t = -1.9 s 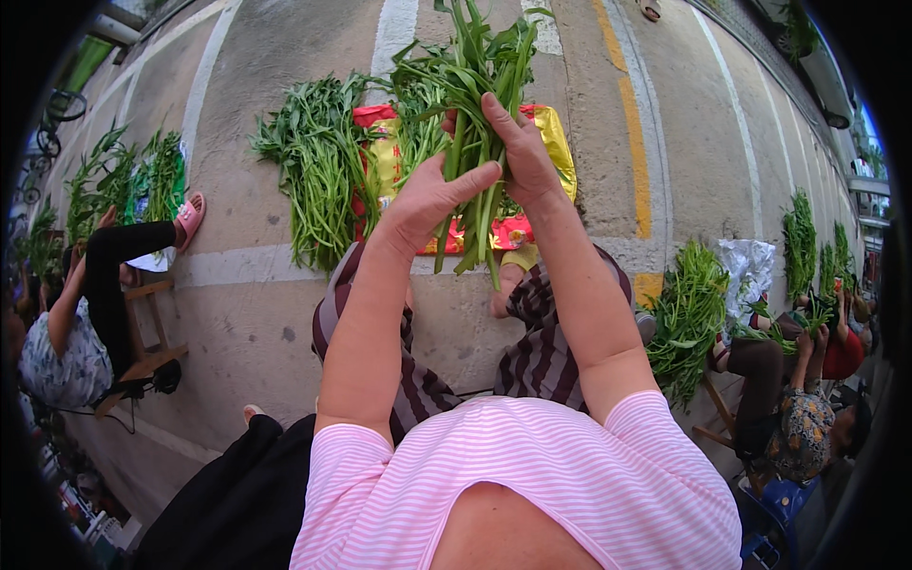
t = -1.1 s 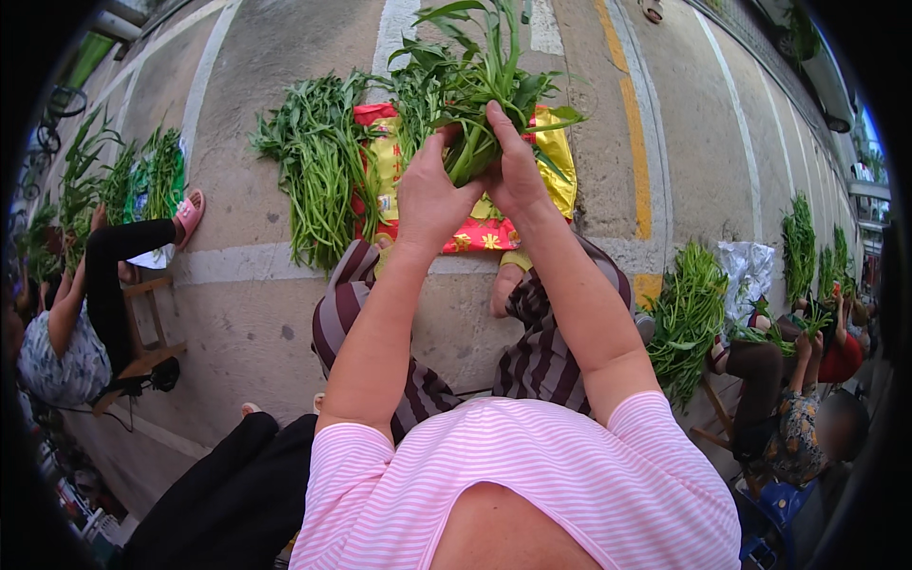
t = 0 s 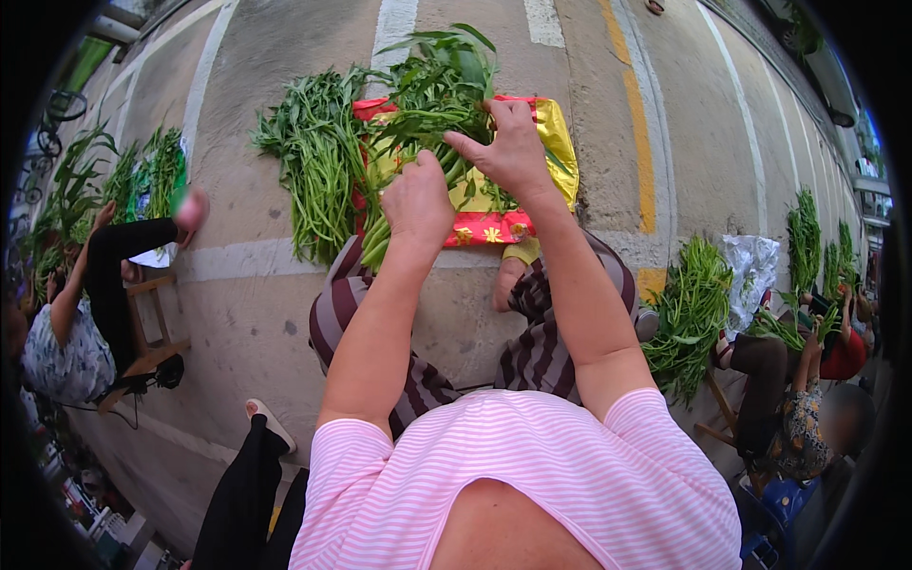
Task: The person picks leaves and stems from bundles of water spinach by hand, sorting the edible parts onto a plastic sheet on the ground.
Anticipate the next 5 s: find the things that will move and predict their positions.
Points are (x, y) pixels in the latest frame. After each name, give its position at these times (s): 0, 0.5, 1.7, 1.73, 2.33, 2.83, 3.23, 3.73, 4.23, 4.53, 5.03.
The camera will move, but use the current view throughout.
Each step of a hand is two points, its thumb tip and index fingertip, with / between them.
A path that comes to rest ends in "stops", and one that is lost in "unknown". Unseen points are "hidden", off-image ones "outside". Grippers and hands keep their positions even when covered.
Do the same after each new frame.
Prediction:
bunch of water spinach: (432, 128) (444, 128) (452, 104) (452, 105) (426, 138) (409, 121) (393, 119) (364, 123) (371, 124) (375, 124) (386, 123)
left hand: (433, 192)/(425, 175) (473, 161)/(459, 158) (455, 175)/(433, 156) (454, 176)/(432, 157) (451, 149)/(446, 149) (426, 135)/(430, 141) (407, 128)/(413, 137) (378, 118)/(382, 126) (385, 117)/(389, 123) (395, 122)/(398, 127) (408, 126)/(410, 131)
right hand: (456, 136)/(489, 109) (504, 96)/(507, 90) (447, 132)/(470, 113) (450, 132)/(473, 116) (526, 89)/(516, 88) (544, 84)/(542, 79) (544, 81)/(538, 79) (521, 99)/(521, 95) (532, 100)/(535, 99) (547, 85)/(545, 86) (556, 84)/(550, 81)

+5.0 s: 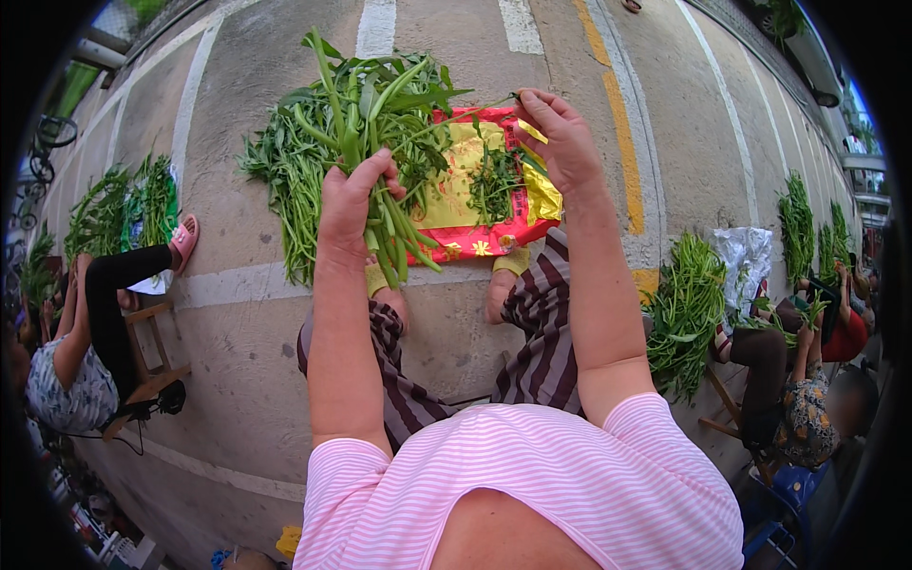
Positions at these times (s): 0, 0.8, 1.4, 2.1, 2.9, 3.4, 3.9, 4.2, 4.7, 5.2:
bunch of water spinach: (362, 150) (341, 151) (379, 150) (364, 151) (414, 144) (409, 139) (414, 142) (401, 141) (386, 138) (411, 133)
left hand: (384, 152)/(386, 156) (359, 147)/(361, 152) (402, 156)/(402, 161) (367, 146)/(386, 141) (430, 163)/(438, 153) (430, 165)/(432, 155) (433, 164)/(434, 146) (437, 178)/(432, 156) (417, 172)/(408, 149) (430, 191)/(421, 154)
right hand: (529, 96)/(523, 93) (505, 128)/(511, 124) (535, 106)/(530, 106) (526, 113)/(535, 124) (430, 149)/(425, 151) (428, 149)/(422, 138) (438, 134)/(424, 138) (435, 136)/(418, 144) (462, 117)/(457, 121) (516, 84)/(507, 81)

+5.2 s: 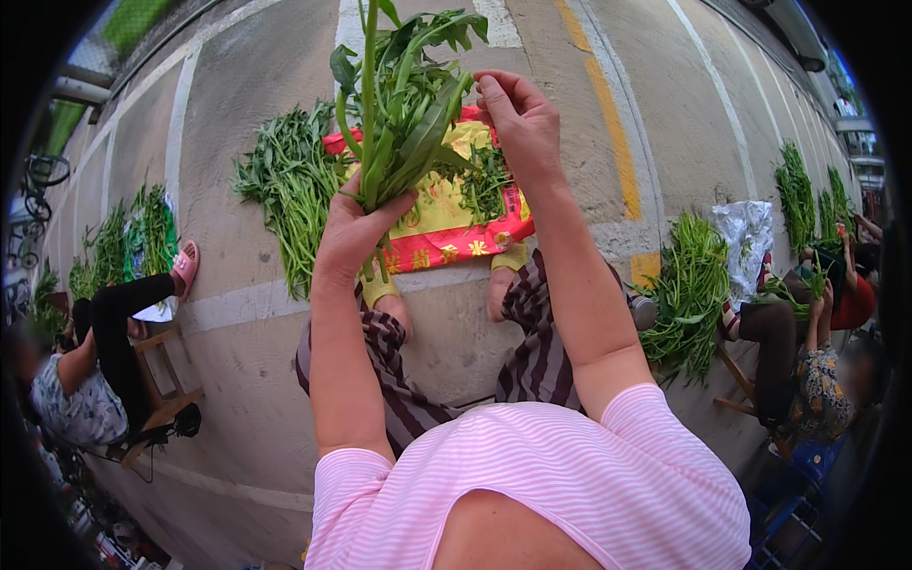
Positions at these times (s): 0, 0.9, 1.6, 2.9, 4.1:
bunch of water spinach: (388, 142) (408, 143) (366, 146) (328, 148) (374, 149)
left hand: (412, 197)/(400, 162) (402, 218)/(399, 180) (364, 193)/(359, 170) (346, 181)/(334, 158) (383, 203)/(377, 171)
right hand: (485, 81)/(477, 79) (469, 119)/(465, 100) (477, 132)/(472, 131) (482, 125)/(482, 122) (528, 88)/(519, 94)

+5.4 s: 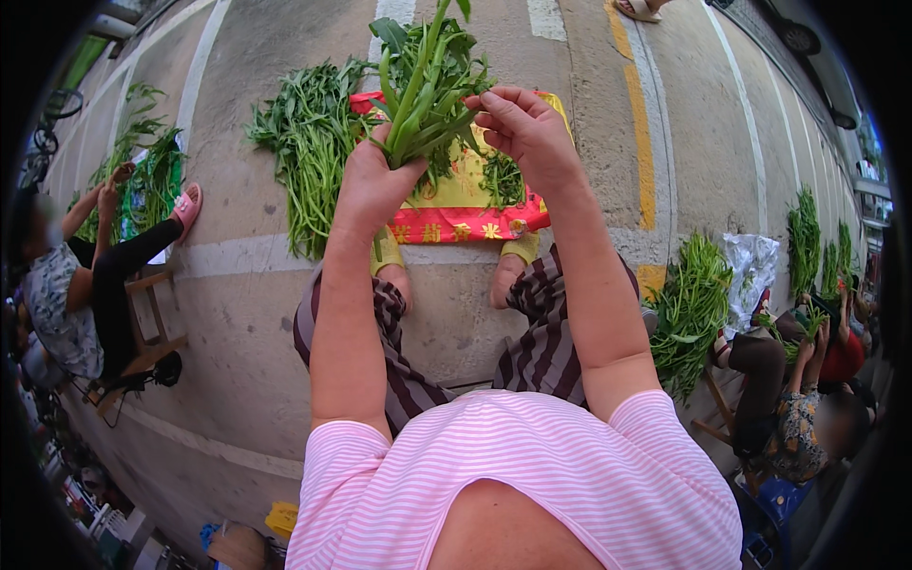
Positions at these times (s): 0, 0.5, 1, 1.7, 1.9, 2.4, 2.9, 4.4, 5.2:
bunch of water spinach: (410, 118) (408, 118) (390, 114) (441, 127) (448, 131) (417, 161) (446, 151) (427, 128) (422, 150)
left hand: (424, 159)/(417, 131) (421, 156)/(416, 127) (406, 152)/(400, 122) (440, 173)/(438, 144) (431, 183)/(425, 161) (398, 189)/(399, 170) (461, 166)/(458, 158) (460, 173)/(450, 157) (412, 172)/(410, 154)
right hand: (492, 95)/(485, 94) (519, 90)/(517, 83) (515, 117)/(518, 111) (540, 97)/(530, 98) (558, 93)/(544, 94) (470, 187)/(478, 192) (485, 116)/(448, 140) (455, 136)/(462, 120) (469, 110)/(467, 104)

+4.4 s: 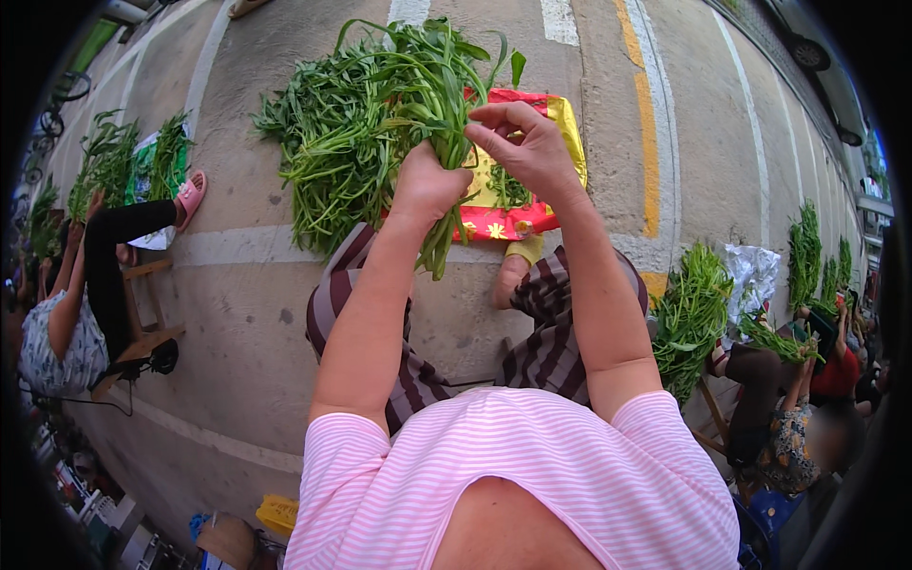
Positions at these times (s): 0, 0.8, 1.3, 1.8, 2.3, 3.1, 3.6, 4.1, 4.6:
bunch of water spinach: (439, 125) (433, 147) (441, 158) (460, 151) (408, 123) (376, 120) (372, 114) (378, 113) (376, 108)
left hand: (470, 172)/(461, 155) (422, 168)/(421, 150) (439, 169)/(438, 156) (478, 185)/(464, 165) (436, 141)/(424, 130) (403, 115)/(401, 106) (395, 114)/(393, 104) (403, 116)/(403, 105) (391, 107)/(398, 93)
right hand: (469, 134)/(476, 119) (484, 110)/(482, 103) (472, 126)/(485, 125) (490, 104)/(489, 106) (507, 104)/(499, 102) (469, 137)/(467, 137) (472, 136)/(473, 141) (487, 118)/(483, 124) (531, 99)/(528, 109)

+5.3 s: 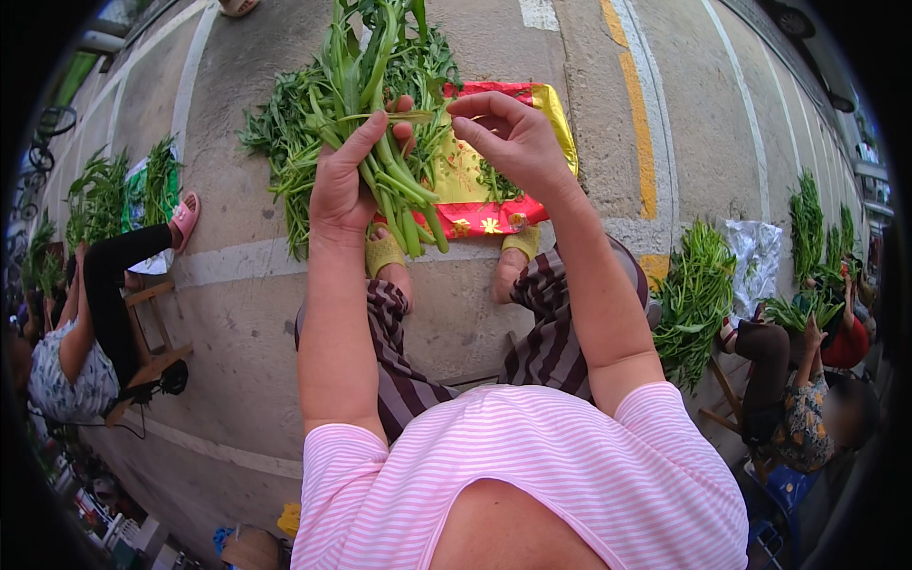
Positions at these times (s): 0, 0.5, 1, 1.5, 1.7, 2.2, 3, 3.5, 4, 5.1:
bunch of water spinach: (363, 114) (378, 114) (367, 112) (387, 115) (392, 116) (379, 125) (474, 96) (426, 113) (423, 127) (413, 139)
left hand: (375, 116)/(384, 97) (391, 121)/(400, 102) (386, 124)/(386, 105) (414, 146)/(401, 128) (417, 146)/(403, 126) (383, 154)/(364, 126) (458, 167)/(427, 121) (380, 149)/(382, 117) (381, 150)/(393, 118) (383, 150)/(397, 122)
right hand: (459, 125)/(456, 111) (465, 118)/(469, 99) (482, 109)/(475, 104) (510, 102)/(503, 108) (529, 92)/(519, 98) (463, 144)/(476, 131) (483, 109)/(465, 98) (451, 132)/(437, 157) (525, 79)/(525, 81) (512, 92)/(514, 108)

